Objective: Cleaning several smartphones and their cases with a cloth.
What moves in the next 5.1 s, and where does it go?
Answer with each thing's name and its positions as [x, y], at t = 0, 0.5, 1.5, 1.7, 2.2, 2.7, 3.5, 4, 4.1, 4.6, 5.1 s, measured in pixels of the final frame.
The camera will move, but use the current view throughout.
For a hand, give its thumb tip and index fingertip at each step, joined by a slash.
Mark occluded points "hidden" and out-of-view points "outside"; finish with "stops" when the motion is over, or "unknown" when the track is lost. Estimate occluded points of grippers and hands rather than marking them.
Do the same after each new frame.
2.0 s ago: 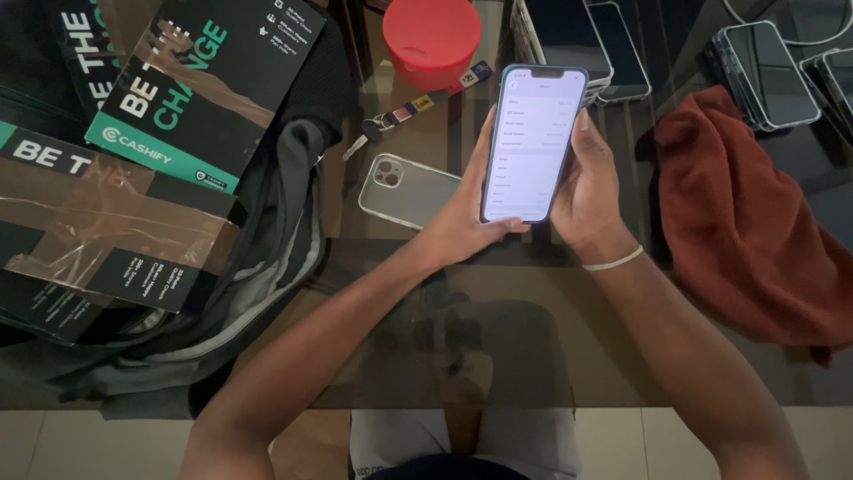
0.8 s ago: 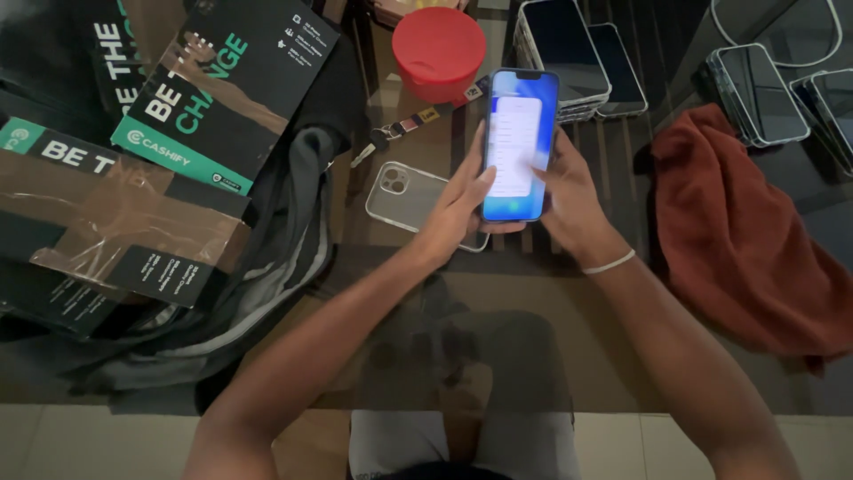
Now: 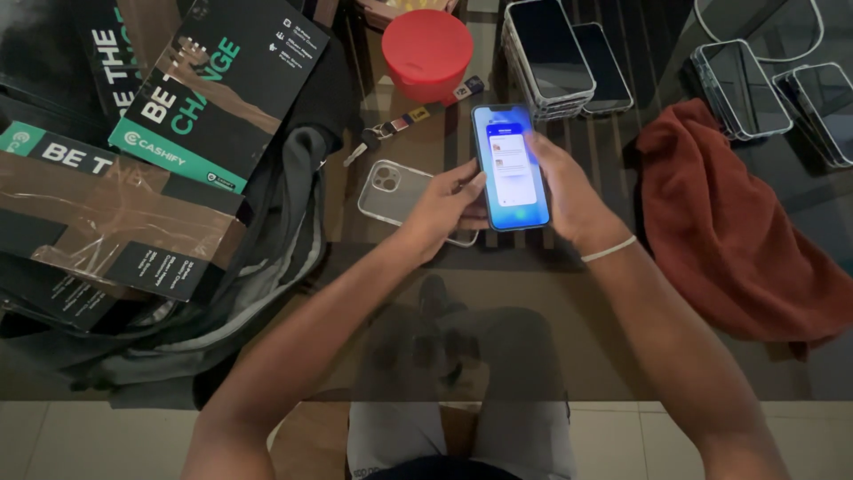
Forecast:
blue smartphone with lit screen: [512, 168] [510, 164] [501, 166] [499, 164] [493, 166] [492, 172] [516, 162] stops
clear phone case: [413, 200] [413, 200] [413, 200] [413, 200] [413, 200] [422, 205] [445, 199] [435, 196] [414, 155] [438, 151] [421, 177]
rust-red cloth: [730, 229] [730, 229] [730, 229] [730, 229] [730, 229] [730, 229] [693, 229] [537, 225] [543, 231] [549, 231] [552, 240]
left hand: [484, 175]/[497, 161] [481, 169]/[495, 164] [478, 168]/[493, 164] [473, 162]/[496, 173] [419, 148]/[411, 147] [376, 169]/[373, 154] [432, 136]/[439, 126] [426, 148]/[471, 139] [395, 123]/[452, 123] [429, 141]/[465, 123] [418, 140]/[445, 159]
right hand: [536, 135]/[510, 135] [499, 167]/[508, 127] [525, 144]/[511, 135] [492, 193]/[514, 125] [498, 203]/[504, 138] [502, 201]/[502, 139] [641, 141]/[653, 120] [464, 194]/[455, 167] [455, 226]/[447, 210] [461, 214]/[453, 182] [497, 229]/[476, 204]

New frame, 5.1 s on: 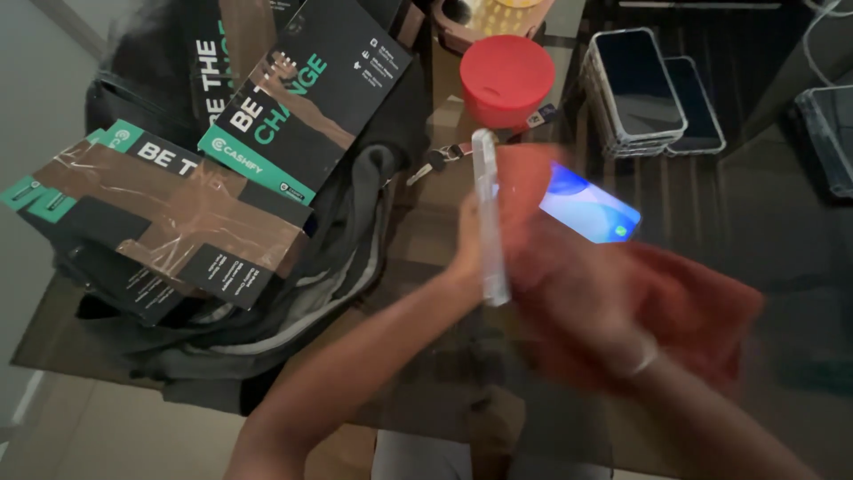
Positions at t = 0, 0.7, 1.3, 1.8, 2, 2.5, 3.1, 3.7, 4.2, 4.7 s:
blue smartphone with lit screen: [589, 203] [589, 203] [589, 203] [589, 203] [589, 203] [589, 203] [589, 203] [589, 203] [589, 203] [557, 214]
clear phone case: [489, 217] [559, 230] [553, 288] [591, 231] [586, 148] [585, 181] [578, 168] [555, 163] [479, 190] [475, 203]
rust-red cloth: [620, 293] [628, 312] [650, 302] [671, 282] [656, 297] [653, 304] [634, 319] [654, 331] [717, 297] [715, 274]
left hand: [481, 171]/[506, 192] [569, 237]/[590, 219] [578, 269]/[587, 230] [577, 248]/[595, 202] [523, 175]/[529, 131] [530, 197]/[540, 166] [489, 171]/[562, 165] [470, 172]/[499, 143] [440, 162]/[482, 148] [472, 170]/[493, 148]
right hand: [556, 270]/[538, 243] [507, 315]/[481, 291] [575, 260]/[575, 229] [642, 189]/[632, 165] [569, 243]/[553, 195] [591, 232]/[591, 199] [547, 255]/[541, 240] [554, 265]/[538, 256] [610, 204]/[620, 185] [553, 235]/[579, 180]

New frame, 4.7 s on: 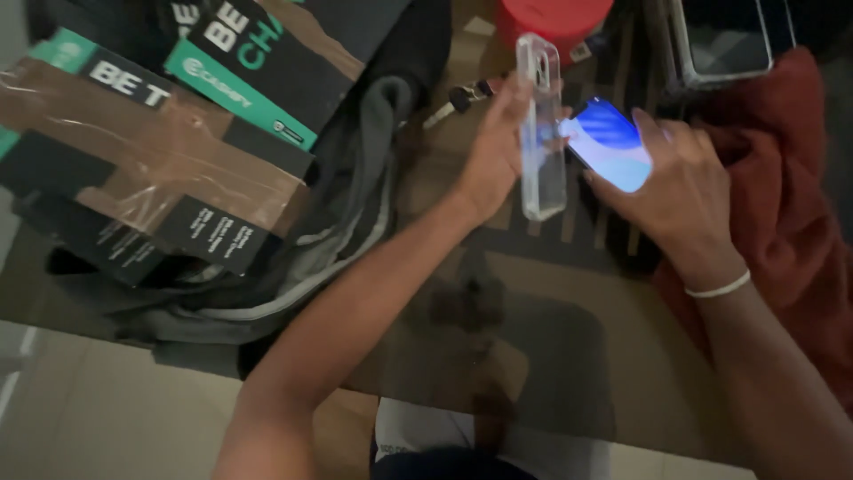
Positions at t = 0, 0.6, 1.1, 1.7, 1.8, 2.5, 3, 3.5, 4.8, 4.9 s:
blue smartphone with lit screen: [618, 149] [598, 138] [608, 136] [586, 125] [586, 126] [605, 115] [633, 93] [638, 101] [717, 115] [737, 113]
clear phone case: [540, 128] [548, 212] [599, 162] [600, 128] [606, 132] [647, 121] [676, 100] [676, 107] [740, 116] [761, 114]
left hand: [511, 89]/[535, 63] [580, 128]/[571, 66] [574, 128]/[588, 91] [541, 70]/[562, 37] [552, 76]/[571, 46] [525, 53]/[542, 49] [538, 77]/[538, 45] [559, 97]/[568, 49] [579, 160]/[581, 97] [580, 147]/[588, 102]
right hand: [595, 175]/[638, 109] [597, 134]/[607, 93] [582, 155]/[606, 115] [609, 150]/[598, 125] [614, 151]/[608, 119] [634, 131]/[632, 104] [637, 128]/[677, 60] [581, 163]/[666, 59] [686, 108]/[654, 75] [684, 102]/[683, 61]

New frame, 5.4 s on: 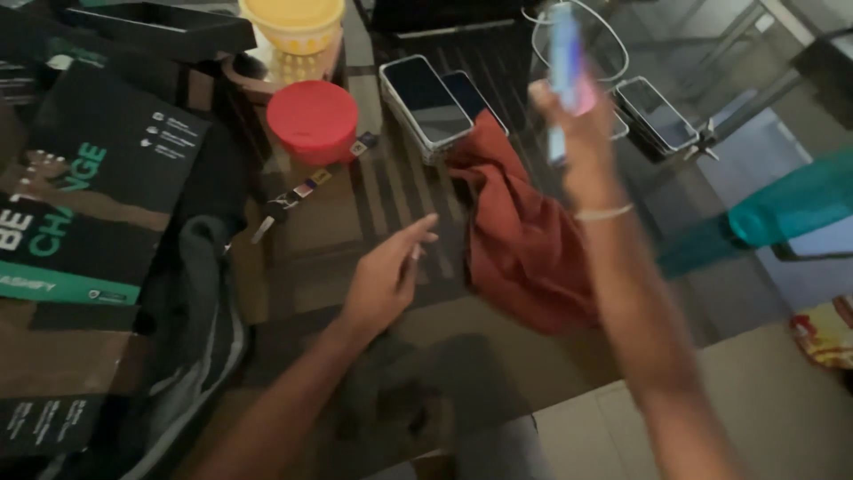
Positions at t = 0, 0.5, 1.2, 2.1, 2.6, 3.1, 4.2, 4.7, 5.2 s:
blue smartphone with lit screen: [568, 77] [596, 81] [576, 108] stops
clear phone case: [564, 80] [596, 84] [578, 109] stops
rust-red cloth: [526, 240] [526, 240] [526, 240] [526, 240] [526, 240] [484, 245] [468, 242] [504, 250] [481, 254]
black smartphone with white sticker: [657, 113] [657, 113] [657, 113] [562, 100] [352, 229] [370, 236] [384, 271] [407, 261] [389, 261]
clear phone case: [657, 116] [657, 116] [657, 116] [562, 100] [352, 230] [368, 238] [382, 274] [406, 263] [388, 263]
left hand: [413, 257]/[428, 213] [425, 270]/[447, 242] [424, 271]/[443, 252] [402, 226]/[404, 180] [316, 200]/[378, 183] [348, 218]/[389, 218] [360, 218]/[406, 211] [391, 233]/[429, 235] [371, 233]/[400, 227]
right hand: [528, 98]/[536, 83] [576, 112]/[602, 65] [622, 84]/[633, 73] [571, 98]/[562, 90] [446, 218]/[449, 170] [403, 241]/[378, 179] [385, 258]/[353, 217] [435, 203]/[418, 176] [404, 259]/[384, 228]

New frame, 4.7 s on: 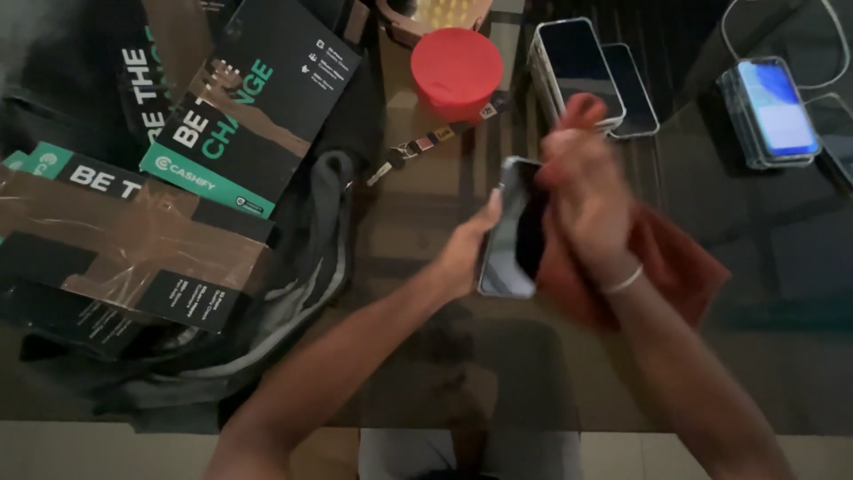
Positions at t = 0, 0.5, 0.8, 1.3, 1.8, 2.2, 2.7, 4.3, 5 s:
rust-red cloth: [626, 247] [591, 243] [593, 230] [581, 239] [587, 238] [547, 273] [569, 258] hidden [662, 277]
black smartphone with white sticker: [514, 228] [490, 222] [493, 212] [484, 220] [480, 199] [501, 211] [447, 211] [511, 196] [497, 210]
clear phone case: [513, 229] [489, 223] [491, 213] [481, 223] [479, 201] [501, 211] [445, 212] [512, 185] [502, 201]
left hand: [492, 194]/[530, 207] [467, 189]/[497, 191] [472, 176]/[507, 179] [458, 179]/[497, 173] [442, 172]/[487, 173] [460, 183]/[493, 190] [461, 188]/[490, 181] [492, 174]/[498, 157] [471, 188]/[488, 174]
right hand: [556, 176]/[551, 143] [500, 224]/[493, 188] [505, 211]/[498, 170] [487, 240]/[473, 200] [504, 233]/[489, 186] [456, 296]/[426, 273] [492, 259]/[481, 252] unknown

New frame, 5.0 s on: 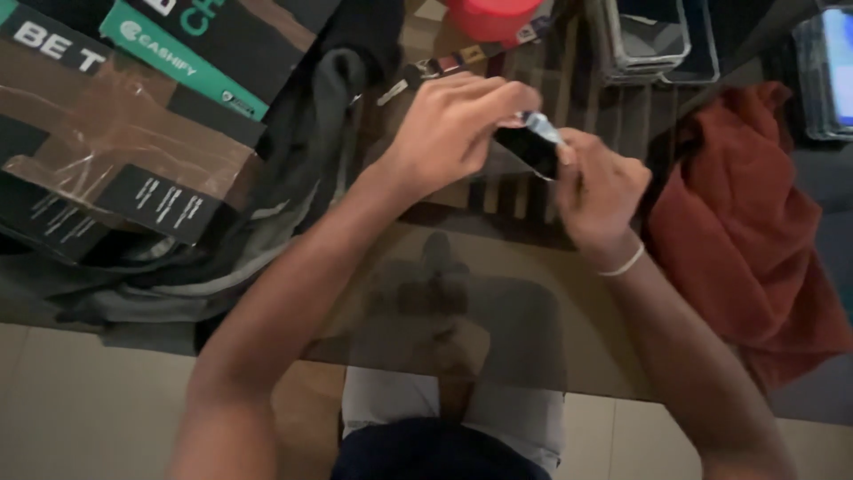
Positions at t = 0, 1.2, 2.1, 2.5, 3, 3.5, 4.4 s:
rust-red cloth: [746, 233] [746, 233] [746, 233] [670, 185] [568, 142] [594, 78] [584, 170]
black smartphone with white sticker: [530, 144] [617, 131] [501, 117] [520, 136] [539, 108] [531, 189] [534, 124]
clear phone case: [537, 135] [491, 144] [474, 153] [474, 153] [474, 153] [474, 153] hidden
left hand: [501, 117]/[525, 101] [468, 72]/[474, 39] [453, 77]/[530, 73] [485, 88]/[555, 101] [490, 96]/[550, 121] [506, 127]/[538, 138] [501, 134]/[532, 129]
right hand: [562, 140]/[558, 136] [669, 117]/[655, 93] [749, 125]/[783, 115] [713, 156]/[718, 91] [507, 209]/[500, 176] [553, 156]/[566, 98] [517, 218]/[497, 197]

